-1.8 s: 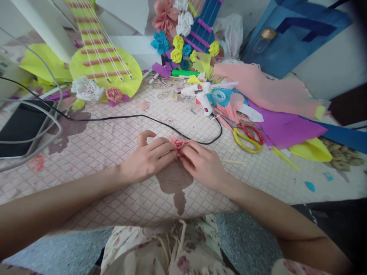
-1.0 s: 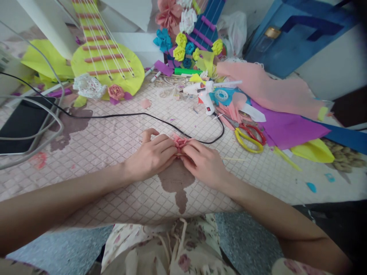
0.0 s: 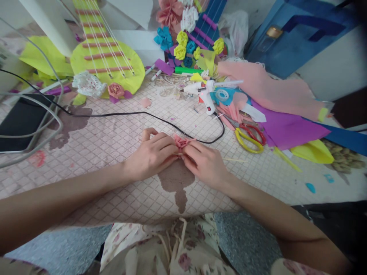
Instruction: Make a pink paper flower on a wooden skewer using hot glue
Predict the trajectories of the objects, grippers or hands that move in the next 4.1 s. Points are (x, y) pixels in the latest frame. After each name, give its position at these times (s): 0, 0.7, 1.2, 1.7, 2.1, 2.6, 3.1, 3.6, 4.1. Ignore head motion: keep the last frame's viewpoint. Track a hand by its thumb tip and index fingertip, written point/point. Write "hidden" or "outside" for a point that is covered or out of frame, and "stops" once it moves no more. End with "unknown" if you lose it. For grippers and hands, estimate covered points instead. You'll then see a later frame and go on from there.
left hand: (177, 155)/(179, 153) (177, 155)/(175, 156) (178, 155)/(176, 155) (178, 156)/(178, 156) (178, 156)/(178, 156) (178, 155)/(177, 157) (178, 156)/(179, 155) (179, 156)/(179, 155) (183, 160)/(177, 160)

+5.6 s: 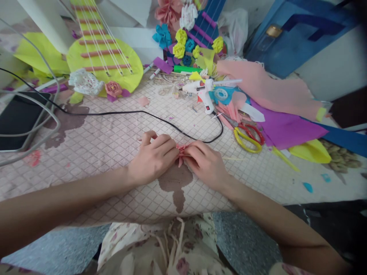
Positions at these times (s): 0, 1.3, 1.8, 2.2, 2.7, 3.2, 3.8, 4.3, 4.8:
wooden skewer: (209, 157) (209, 159) (216, 160) (212, 159) (212, 160) (209, 161) (211, 164) (213, 165) (213, 166)
left hand: (179, 155)/(175, 155) (179, 156)/(173, 158) (179, 154)/(174, 157) (179, 154)/(175, 157) (175, 156)/(176, 155) (180, 164)/(179, 158) (179, 161)/(178, 160) (180, 161)/(182, 158) (181, 160)/(179, 159)
right hand: (185, 156)/(184, 156) (185, 157)/(185, 161) (205, 159)/(202, 160) (205, 164)/(196, 162) (203, 164)/(193, 161) (199, 165)/(192, 163) stops

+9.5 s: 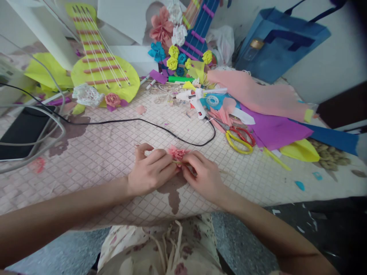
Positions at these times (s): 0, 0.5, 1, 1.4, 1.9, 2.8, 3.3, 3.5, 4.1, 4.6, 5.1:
pink paper flower: (178, 155) (178, 155) (179, 154) (179, 155) (179, 156) (177, 158) (176, 160) stops
left hand: (176, 165)/(175, 166) (177, 164)/(176, 164) (175, 161)/(177, 161) (176, 162)/(176, 162) (175, 166)/(175, 166) (171, 167)/(173, 168) (171, 165)/(171, 166) (173, 165)/(171, 166) (169, 164)/(172, 167) (172, 165)/(173, 166) (173, 166)/(173, 166)

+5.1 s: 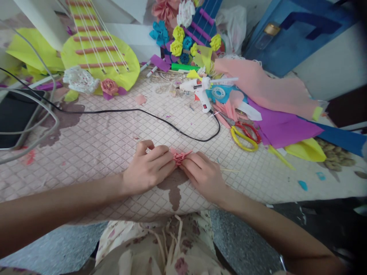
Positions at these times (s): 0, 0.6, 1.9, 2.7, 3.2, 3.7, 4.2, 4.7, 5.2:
pink paper flower: (179, 158) (179, 157) (166, 147) (168, 151) (167, 150) stops
wooden skewer: (206, 167) (207, 166) (224, 119) (229, 130) (217, 127) stops
white hot glue gun: (199, 88) (199, 88) (199, 88) (199, 88) (199, 88) (208, 88) (213, 161) (201, 166) (197, 166)
left hand: (175, 162)/(175, 162) (175, 161)/(175, 161) (158, 151)/(159, 153) (158, 155)/(163, 157) (157, 155)/(163, 155) (157, 154)/(161, 156) stops
right hand: (184, 167)/(181, 165) (186, 167)/(181, 165) (224, 129)/(217, 125) (231, 133)/(229, 132) (205, 103)/(209, 97) (203, 105)/(208, 114) (210, 168)/(213, 168) (202, 169)/(204, 174) (200, 169)/(202, 174)

